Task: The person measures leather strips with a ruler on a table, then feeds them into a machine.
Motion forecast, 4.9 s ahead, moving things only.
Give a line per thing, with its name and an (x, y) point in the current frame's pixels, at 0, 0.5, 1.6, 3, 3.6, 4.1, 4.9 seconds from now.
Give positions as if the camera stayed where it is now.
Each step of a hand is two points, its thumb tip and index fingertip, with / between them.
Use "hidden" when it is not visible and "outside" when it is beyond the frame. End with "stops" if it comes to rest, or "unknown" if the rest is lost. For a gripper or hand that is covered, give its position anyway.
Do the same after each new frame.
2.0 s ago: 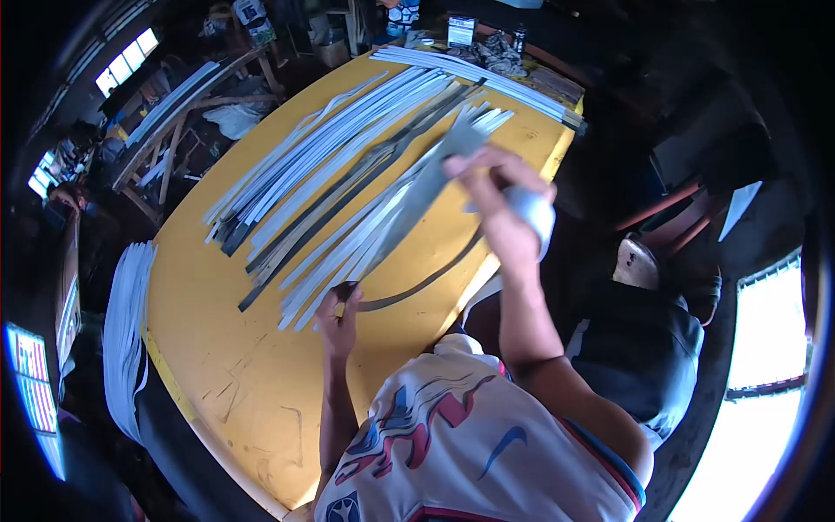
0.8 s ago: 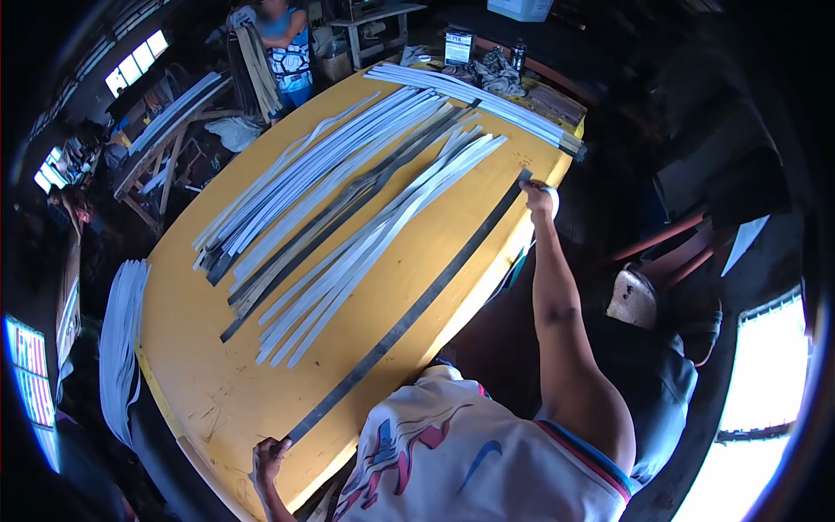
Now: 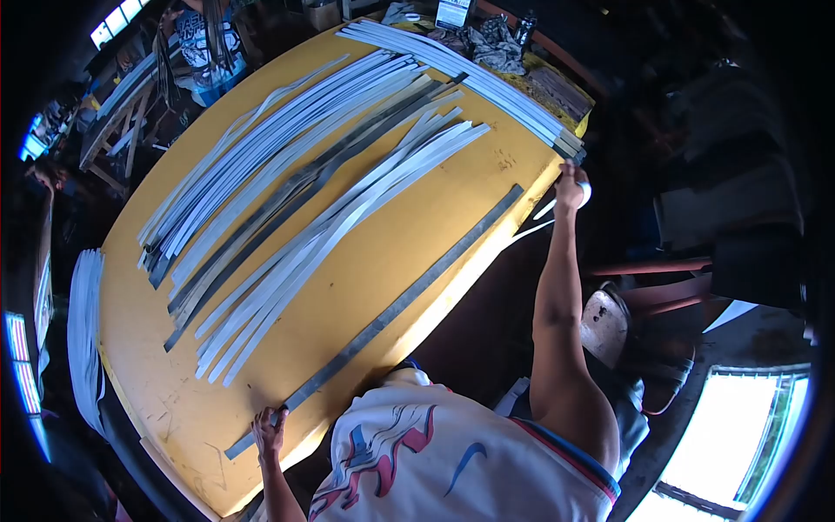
dark grey leather strip: (391, 313) (392, 311) (364, 336) (367, 349) stops
white leather strip: (583, 194) (583, 310) (369, 500) (267, 436) (273, 435) stops
left hand: (285, 413)/(274, 414) (315, 388)/(306, 383) (252, 456)/(245, 450) (247, 470)/(221, 458) stops
right hand: (566, 162)/(563, 165) (672, 305)/(635, 267) outside (251, 453)/(252, 450) (255, 451)/(256, 447) (259, 448)/(261, 443) (261, 445)/(263, 441)

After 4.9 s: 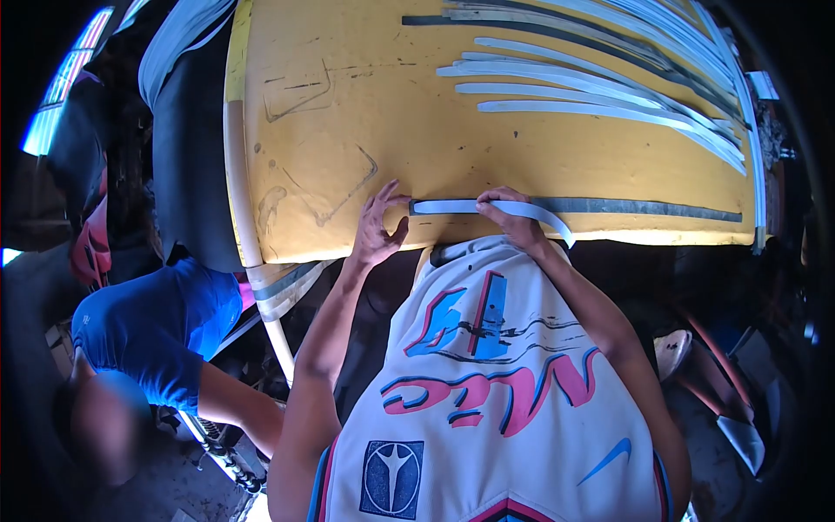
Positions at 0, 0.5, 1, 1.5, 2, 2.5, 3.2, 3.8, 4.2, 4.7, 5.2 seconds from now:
left hand: (404, 218)/(398, 186) (410, 216)/(410, 188) (404, 217)/(405, 186) (405, 216)/(407, 190) (416, 213)/(414, 202) (416, 214)/(414, 204) (414, 213)/(413, 205) (406, 215)/(409, 195) (402, 216)/(405, 189) (413, 212)/(413, 195) (417, 211)/(416, 202)

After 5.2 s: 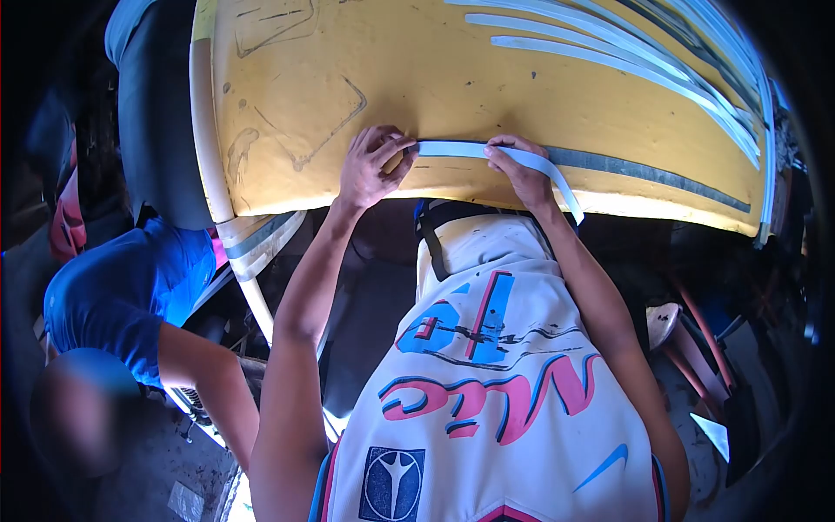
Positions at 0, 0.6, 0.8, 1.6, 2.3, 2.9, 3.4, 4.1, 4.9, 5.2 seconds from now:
white leather strip: (530, 159) (531, 161) (532, 160) (533, 163) (532, 162) (528, 160) (523, 157) (532, 158) (595, 170) (587, 179)
left hand: (412, 152)/(412, 141) (412, 154)/(412, 143) (413, 156)/(413, 144) (413, 155)/(413, 144) (413, 155)/(412, 143) (470, 176)/(457, 136) (479, 174)/(457, 134) (477, 175)/(458, 134) (475, 170)/(459, 132) (401, 149)/(384, 130)
right hand: (488, 150)/(488, 148) (488, 150)/(488, 147) (488, 150)/(489, 148) (488, 150)/(492, 143) (487, 150)/(490, 144) (487, 149)/(491, 143) (487, 150)/(491, 142) (498, 171)/(500, 161) (596, 175)/(595, 146) (589, 183)/(581, 167)

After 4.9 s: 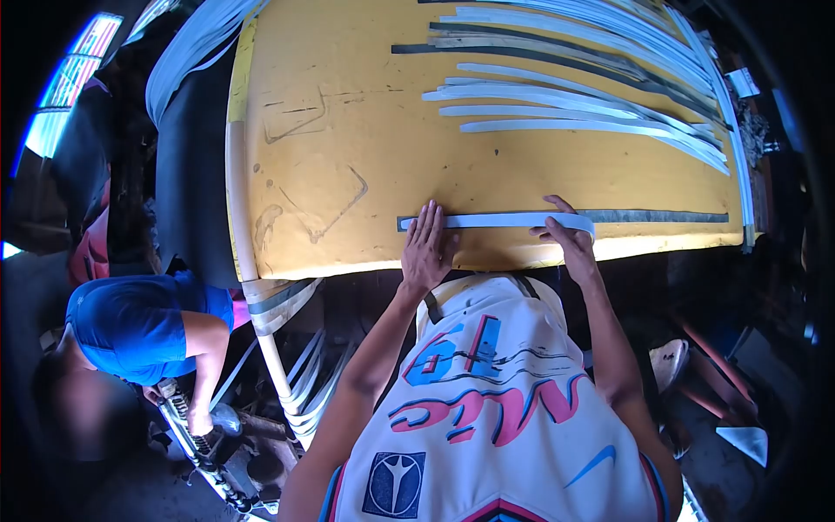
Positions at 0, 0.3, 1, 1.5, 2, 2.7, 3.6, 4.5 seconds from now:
white leather strip: (548, 219) (537, 226) (535, 226) (534, 228) (533, 228) hidden (542, 225) (548, 220)
left hand: (453, 237)/(438, 207) (394, 224)/(380, 209) (393, 220)/(356, 206) (394, 220)/(357, 205) (389, 220)/(357, 206) (380, 221)/(357, 206) (438, 231)/(438, 216) (438, 229)/(438, 216)
right hand: (545, 222)/(544, 199) (539, 228)/(532, 218) stops

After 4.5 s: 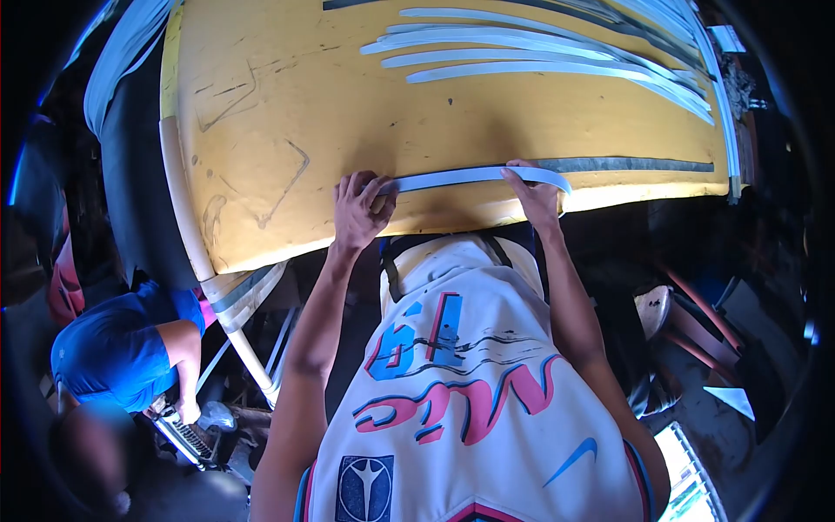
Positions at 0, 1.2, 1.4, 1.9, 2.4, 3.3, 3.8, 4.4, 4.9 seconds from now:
white leather strip: (517, 174) (520, 173) (522, 172) (524, 173) (524, 172) (510, 171) (507, 171) (534, 171) (588, 169)
left hand: (392, 194)/(390, 180) (429, 187)/(426, 174) (430, 188)/(427, 175) unknown
right hand: (504, 173)/(509, 167) (501, 172)/(506, 167) (500, 172)/(506, 167) (501, 172)/(507, 166) (500, 171)/(506, 167) (500, 171)/(505, 167) (500, 172)/(504, 167) (607, 170)/(597, 156) (633, 170)/(634, 158)

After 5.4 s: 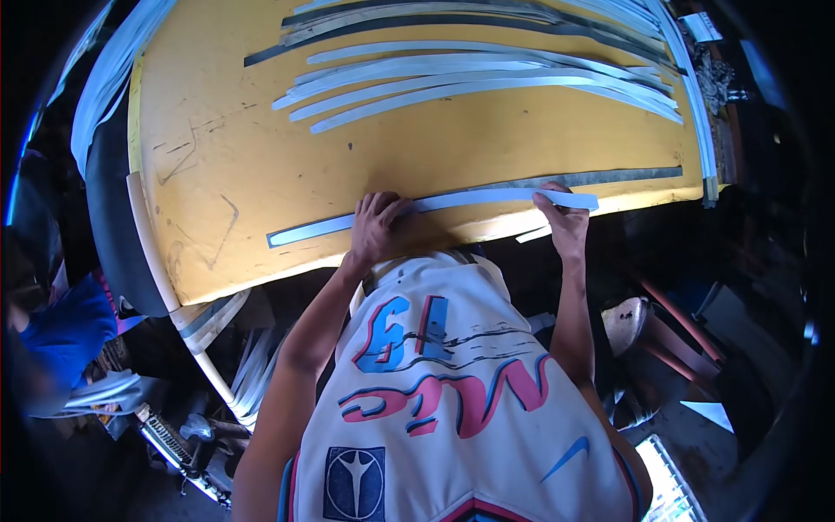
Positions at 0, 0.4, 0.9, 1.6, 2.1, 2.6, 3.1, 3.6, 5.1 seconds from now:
white leather strip: (491, 196) (490, 192) (494, 192) (499, 191) (503, 191) (503, 189) (505, 190) (502, 190) (472, 195)
left hand: (408, 220)/(408, 200) (410, 219)/(409, 202) (411, 218)/(411, 202) (457, 207)/(457, 192) (458, 207)/(459, 193) (457, 207)/(458, 192) (458, 206)/(458, 191) (457, 207)/(461, 187) (413, 246)/(410, 206)
right hand: (536, 198)/(542, 187) (531, 190)/(537, 182) (529, 188)/(535, 180) (528, 189)/(533, 182) (526, 187)/(530, 181) (524, 186)/(528, 182) stops

